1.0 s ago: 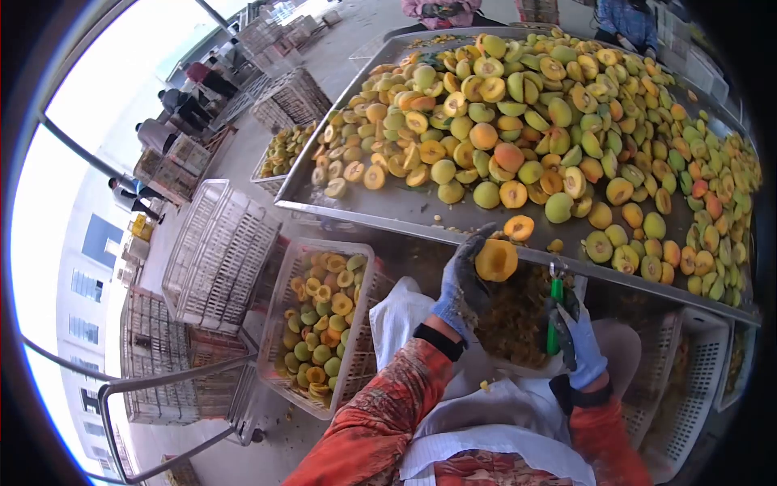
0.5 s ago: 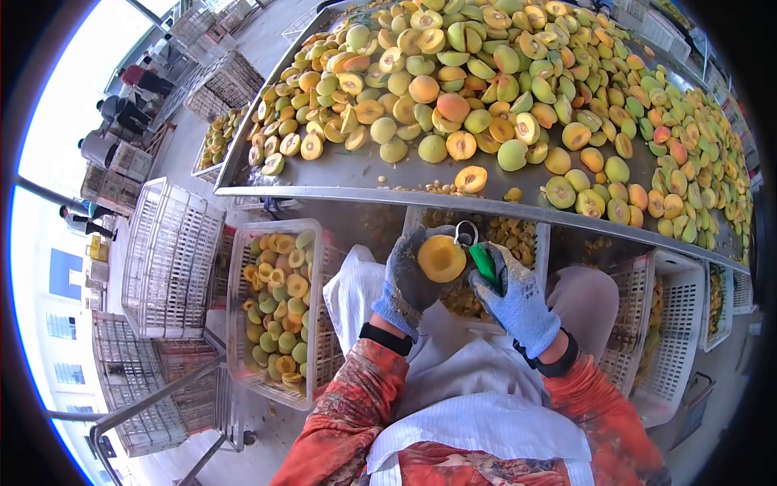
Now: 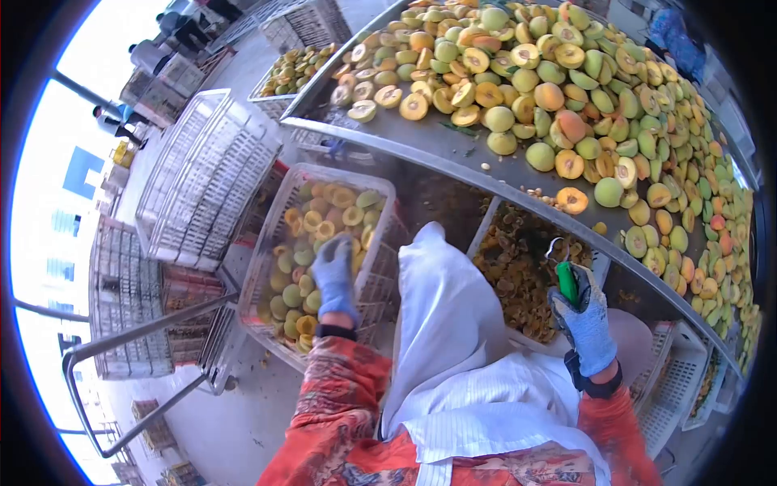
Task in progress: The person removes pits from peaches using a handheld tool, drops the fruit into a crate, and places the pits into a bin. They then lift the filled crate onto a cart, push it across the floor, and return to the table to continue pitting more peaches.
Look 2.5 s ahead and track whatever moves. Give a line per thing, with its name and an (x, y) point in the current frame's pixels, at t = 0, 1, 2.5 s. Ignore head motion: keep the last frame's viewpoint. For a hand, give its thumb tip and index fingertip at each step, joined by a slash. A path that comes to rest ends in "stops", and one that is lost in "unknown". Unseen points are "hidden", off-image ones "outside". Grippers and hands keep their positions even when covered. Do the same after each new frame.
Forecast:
green-handled pitting tool: (566, 278) (613, 293) hidden
orange peach half: (572, 200) (562, 178) (653, 291)
left hand: (352, 253)/(348, 245) (583, 170)/(582, 165) (680, 286)/(669, 272)
right hand: (550, 296)/(560, 270) (603, 312)/(615, 289) (603, 329)/(603, 301)

